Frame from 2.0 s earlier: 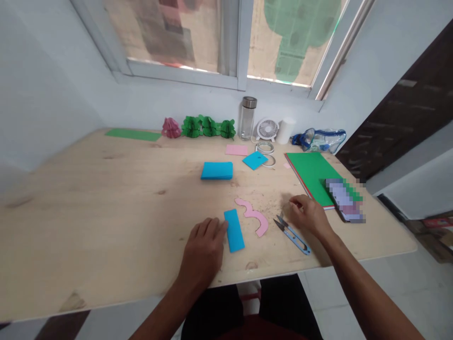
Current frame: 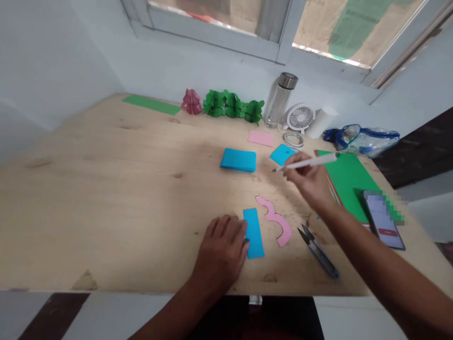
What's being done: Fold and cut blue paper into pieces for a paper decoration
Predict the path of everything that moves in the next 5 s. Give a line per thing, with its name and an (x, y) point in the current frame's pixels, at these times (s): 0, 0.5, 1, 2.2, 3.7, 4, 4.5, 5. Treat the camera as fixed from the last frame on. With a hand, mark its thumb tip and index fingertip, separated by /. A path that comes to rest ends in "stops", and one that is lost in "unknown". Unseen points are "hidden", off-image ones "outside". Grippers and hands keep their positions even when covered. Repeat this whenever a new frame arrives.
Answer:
white pen: (306, 163) (276, 231) (274, 227) stops
right hand: (283, 169)/(285, 168) (262, 222)/(254, 218) (258, 219)/(255, 219) stops

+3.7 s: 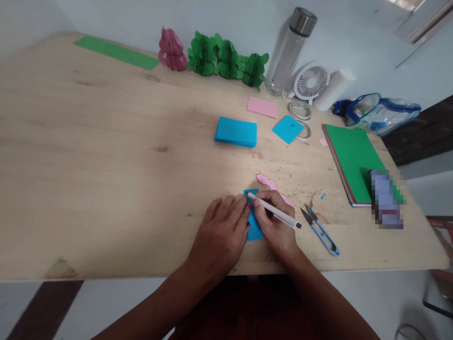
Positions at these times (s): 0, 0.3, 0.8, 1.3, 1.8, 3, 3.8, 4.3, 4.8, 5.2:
left hand: (247, 222)/(251, 207) (247, 223)/(251, 207) (245, 223)/(252, 206) (246, 223)/(251, 207) (247, 223)/(251, 206) (250, 237)/(255, 217) stops

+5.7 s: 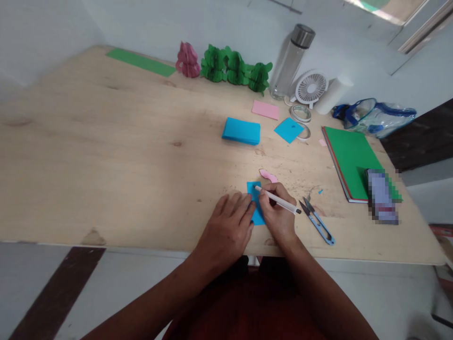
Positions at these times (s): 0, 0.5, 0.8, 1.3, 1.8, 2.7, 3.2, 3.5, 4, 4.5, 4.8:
white pen: (277, 199) (278, 201) (277, 201) (275, 202) (275, 202) (274, 202) (272, 209) stops
right hand: (264, 192)/(262, 195) (262, 193)/(262, 197) (262, 194)/(261, 197) (259, 194)/(259, 199) (258, 194)/(258, 199) (259, 195)/(258, 199) (258, 200)/(255, 202) stops

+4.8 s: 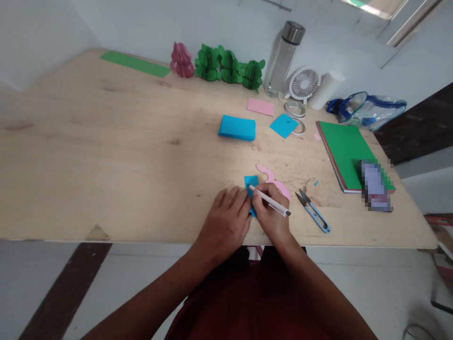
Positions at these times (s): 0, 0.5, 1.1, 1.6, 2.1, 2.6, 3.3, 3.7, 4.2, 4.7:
white pen: (270, 200) (271, 201) (272, 202) (274, 205) (275, 206) stops
left hand: (249, 215)/(253, 198) (249, 214)/(253, 199) (250, 214)/(253, 200) (249, 214)/(253, 201) (249, 214)/(253, 204) (245, 206)/(251, 199) (245, 205)/(248, 203) stops
right hand: (256, 192)/(255, 194) (258, 193)/(256, 194) (260, 195)/(258, 196) (261, 196)/(259, 197) (262, 197)/(259, 199) stops

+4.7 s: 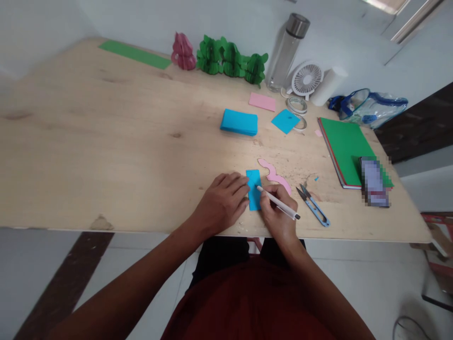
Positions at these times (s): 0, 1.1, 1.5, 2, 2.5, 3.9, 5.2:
white pen: (278, 202) (277, 207) (274, 211) (285, 208) (266, 218) (282, 220) (287, 212)
left hand: (248, 199)/(249, 199) (248, 203)/(251, 192) (249, 201)/(251, 191) (248, 202)/(252, 186) (242, 195)/(246, 180) (238, 193)/(243, 182) (247, 203)/(254, 193)
right hand: (265, 194)/(262, 194) (262, 198)/(261, 200) (260, 200)/(258, 204) (273, 198)/(269, 186) (262, 205)/(254, 193) (275, 207)/(271, 193) (277, 202)/(270, 186)

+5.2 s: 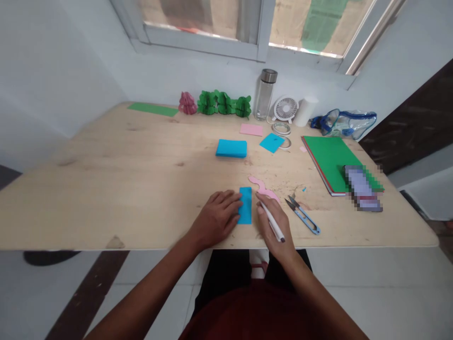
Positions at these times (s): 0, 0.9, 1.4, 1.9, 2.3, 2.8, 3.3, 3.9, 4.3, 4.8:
white pen: (270, 219) (260, 197) (259, 198) (259, 198) (259, 198) (258, 198) (258, 198) (259, 198) stops
right hand: (261, 210)/(254, 197) (246, 191)/(245, 193) (245, 192)/(244, 194) (244, 192)/(243, 193) (245, 192)/(243, 193) (243, 193)/(242, 193) (245, 193)/(243, 194) (246, 193)/(244, 194) stops

